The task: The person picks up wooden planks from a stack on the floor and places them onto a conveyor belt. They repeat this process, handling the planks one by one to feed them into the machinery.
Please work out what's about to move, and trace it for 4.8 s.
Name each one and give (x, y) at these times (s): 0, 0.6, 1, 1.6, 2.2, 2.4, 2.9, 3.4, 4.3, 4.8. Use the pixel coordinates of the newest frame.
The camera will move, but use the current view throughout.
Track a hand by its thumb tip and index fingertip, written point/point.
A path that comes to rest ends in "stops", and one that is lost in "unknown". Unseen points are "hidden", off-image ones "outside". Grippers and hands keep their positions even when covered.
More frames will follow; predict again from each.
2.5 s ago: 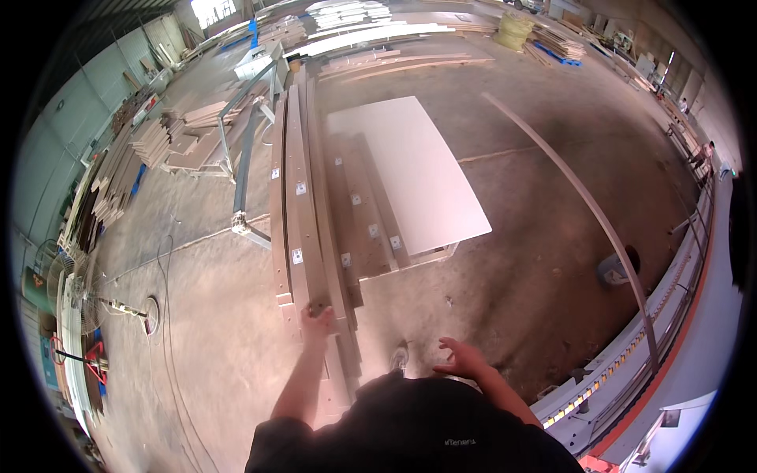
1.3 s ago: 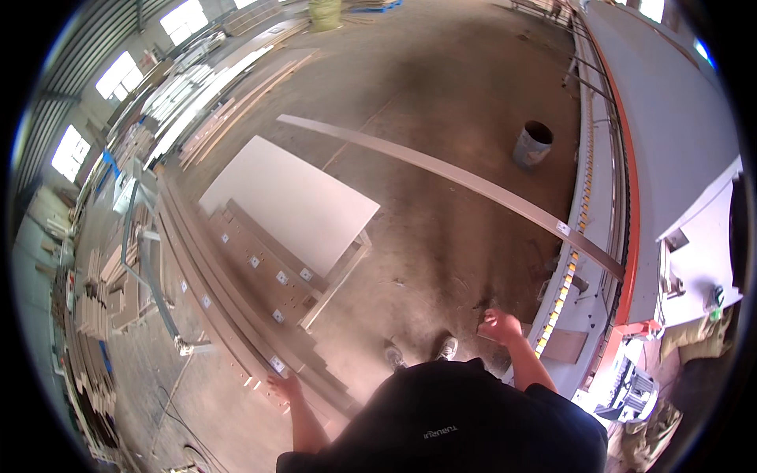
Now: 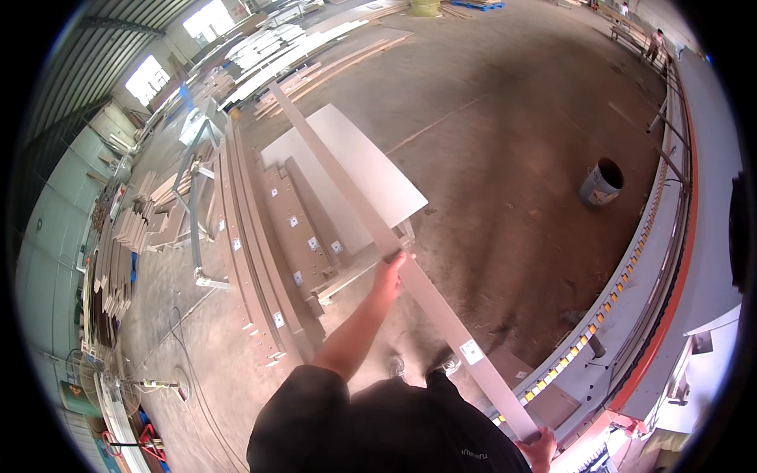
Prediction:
long brown plank with label: (386, 240) (281, 259) (255, 235) (233, 250) (244, 245) stops
long brown drilled plank: (245, 236) (245, 236) (245, 236) (245, 236) (228, 243) (228, 244) (228, 234) stops
short brown plank: (648, 141) (648, 141) (648, 141) (648, 141) (648, 141) (648, 141) (648, 141) (648, 141) (554, 290) (478, 322)
left hand: (403, 254)/(406, 252) (318, 271)/(319, 266) (348, 313)/(348, 308) (298, 373)/(281, 360) (288, 351)/(268, 353) (284, 340)/(266, 344) (282, 338)/(260, 335) (379, 348)/(379, 345) (398, 369)/(397, 366) (443, 351)/(447, 345)
right hand: (516, 444)/(538, 429) (471, 441)/(488, 432) (408, 394)/(425, 373) (420, 378)/(423, 360) (423, 373)/(430, 355) (445, 387)/(454, 369) (442, 393)/(452, 382) (467, 376)/(477, 367) (593, 355)/(602, 342) (523, 379)/(540, 361)

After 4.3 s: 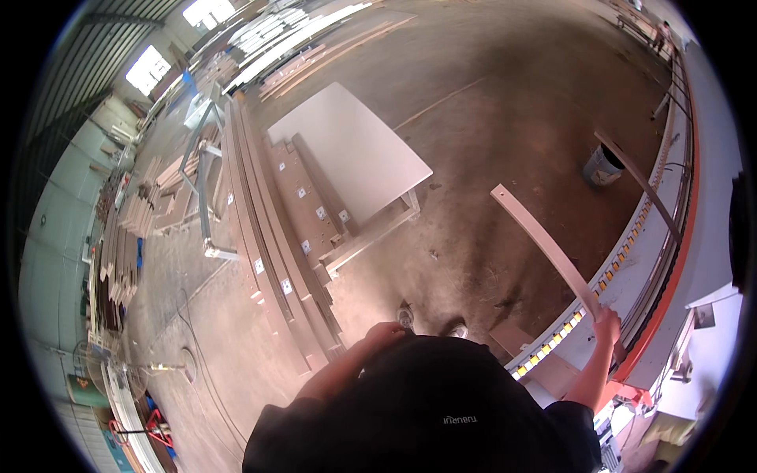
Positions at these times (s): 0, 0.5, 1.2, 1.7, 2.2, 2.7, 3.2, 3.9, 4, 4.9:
short brown plank: (557, 257) (450, 270) (318, 248) (291, 223) (293, 202) (291, 208) stops
short brown plank: (642, 181) (642, 181) (642, 181) (642, 181) (642, 181) (500, 245) (454, 249) (341, 233) (328, 225) (305, 185)
left hand: (405, 333)/(403, 330) (449, 313)/(453, 308) (367, 256)/(369, 255) (345, 281)/(322, 274) (322, 252)/(312, 244) (351, 277)/(347, 267) (445, 305)/(449, 307) (373, 242)/(375, 243) (377, 246)/(379, 246) (344, 237)/(332, 238)
right hand: (596, 326)/(605, 313) (529, 343)/(545, 326) (433, 316)/(440, 291) (407, 323)/(409, 299) (451, 353)/(463, 334) (532, 324)/(556, 302) (505, 313)/(522, 297) (444, 313)/(456, 289) (413, 305)/(425, 278) (458, 349)/(472, 337)

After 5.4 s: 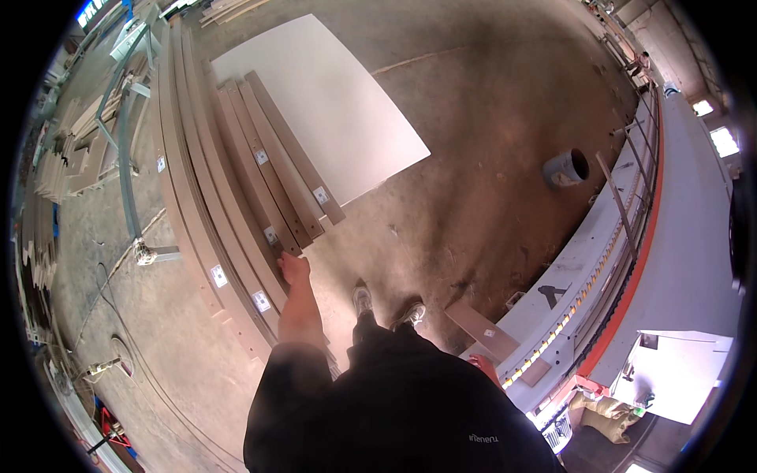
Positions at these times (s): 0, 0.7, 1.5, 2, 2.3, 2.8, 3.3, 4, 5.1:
short brown plank with label: (620, 203) (620, 203) (620, 203) (620, 203) (568, 285) (546, 310) (450, 294) (300, 229) (270, 164)
left hand: (299, 259)/(287, 254) (306, 260)/(289, 251) (362, 299)/(363, 298) (384, 330)/(377, 329) (377, 340)/(371, 342) (421, 320)/(417, 314) (438, 283)/(440, 283) (357, 285)/(331, 275) (380, 326)/(378, 319)
right hand: (467, 367)/(470, 356) (455, 360)/(460, 352) (494, 333)/(490, 331) (557, 314)/(555, 313) (570, 319)/(581, 307) (549, 349)/(560, 336) (500, 345)/(507, 323) (437, 340)/(438, 314) (530, 331)/(545, 321)

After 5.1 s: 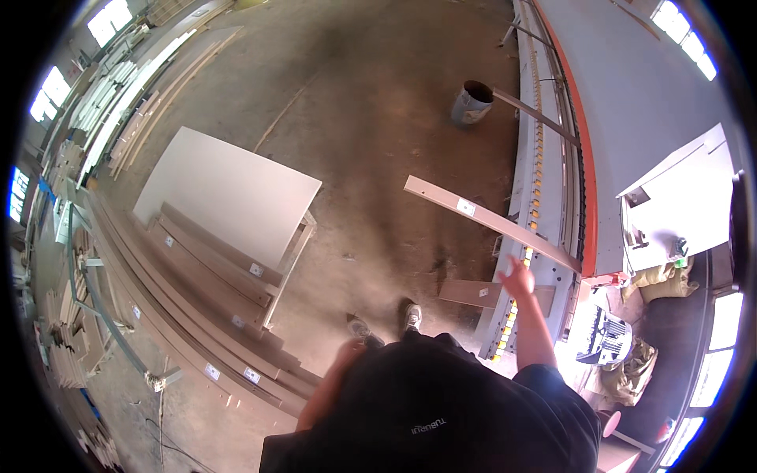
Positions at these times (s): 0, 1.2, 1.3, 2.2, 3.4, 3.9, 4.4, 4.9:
short brown plank with label: (496, 222) (276, 330) (269, 330) (206, 297) (198, 281) stops
short brown plank: (537, 116) (537, 116) (537, 116) (537, 116) (537, 116) (508, 248) (381, 275) (299, 302)
left hand: (364, 347)/(361, 342) (300, 295)/(298, 290) (297, 296)/(295, 291) (278, 331)/(259, 333) (265, 297)/(236, 312) (314, 314)/(307, 313) (415, 279)/(420, 278) (321, 291)/(321, 288)
right hand: (499, 275)/(509, 255) (426, 323)/(416, 298) (417, 326)/(407, 300) (421, 333)/(417, 314) (495, 301)/(502, 286) (547, 296)/(551, 283) (444, 304)/(443, 280) (393, 322)/(387, 294)

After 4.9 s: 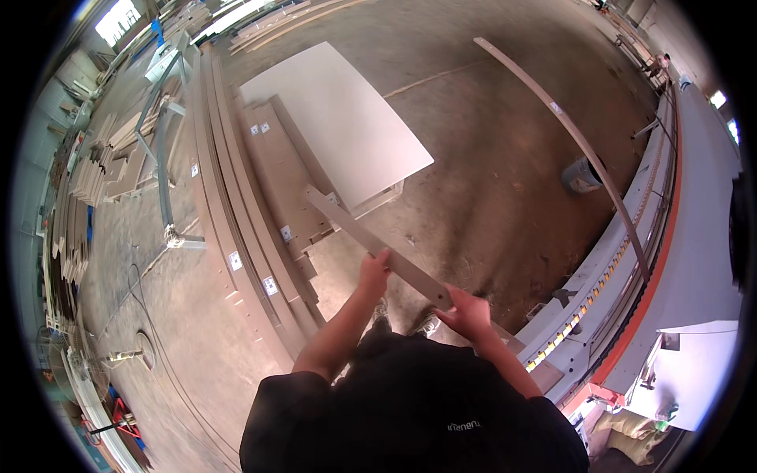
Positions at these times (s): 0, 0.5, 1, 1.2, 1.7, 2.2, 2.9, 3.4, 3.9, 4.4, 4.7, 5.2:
short brown plank: (376, 247) (315, 203) (292, 169) (301, 177) stops
long brown drilled plank with label: (583, 142) (583, 142) (583, 142) (583, 142) (583, 142) (550, 277) (371, 344) (240, 321) (179, 262) (189, 232) (208, 217) (200, 216)
left hand: (387, 251)/(387, 249) (360, 263)/(342, 255) (327, 217)/(310, 214) (370, 232)/(364, 227) (508, 261)/(506, 261) (514, 255)/(510, 254) (352, 258)/(348, 252) (350, 304)/(338, 292) (263, 325)/(244, 307) (253, 312)/(233, 304) (245, 308)/(229, 300) (316, 303)/(315, 295)
right hand: (435, 315)/(445, 288) (435, 322)/(445, 296) (458, 348)/(472, 331) (463, 363)/(477, 352) (480, 403)/(480, 400) (514, 421)/(520, 416) (506, 413)/(521, 396) (400, 387)/(404, 353) (382, 386)/(377, 359) (430, 384)/(438, 362) (431, 392)/(439, 373) (431, 390)/(433, 377)

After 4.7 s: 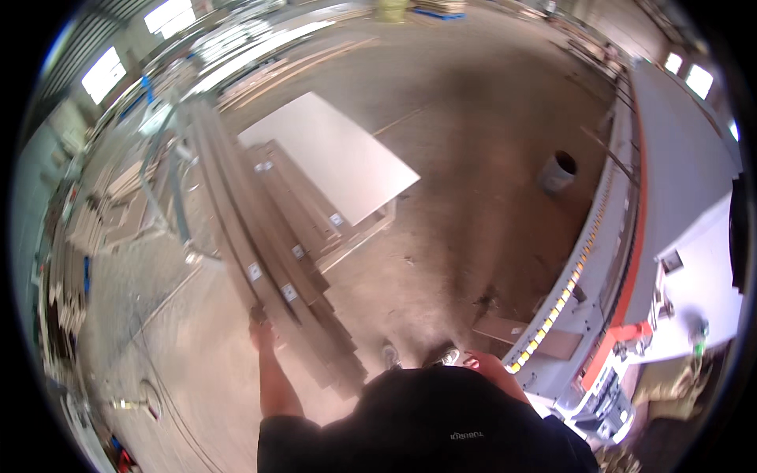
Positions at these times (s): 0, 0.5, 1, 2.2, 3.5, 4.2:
short brown plank with label: (609, 154) (609, 154) (609, 154) (609, 154) (563, 247) (484, 255)
left hand: (257, 329)/(240, 324) (327, 307)/(325, 301) (421, 350)/(422, 343) (426, 339)/(420, 335) (396, 353)/(392, 352) (466, 289)/(469, 290)
right hand: (458, 368)/(459, 350) (456, 365)/(455, 356) (474, 352)/(472, 347) (508, 314)/(506, 311) (581, 285)/(587, 271) (505, 310)/(508, 290)

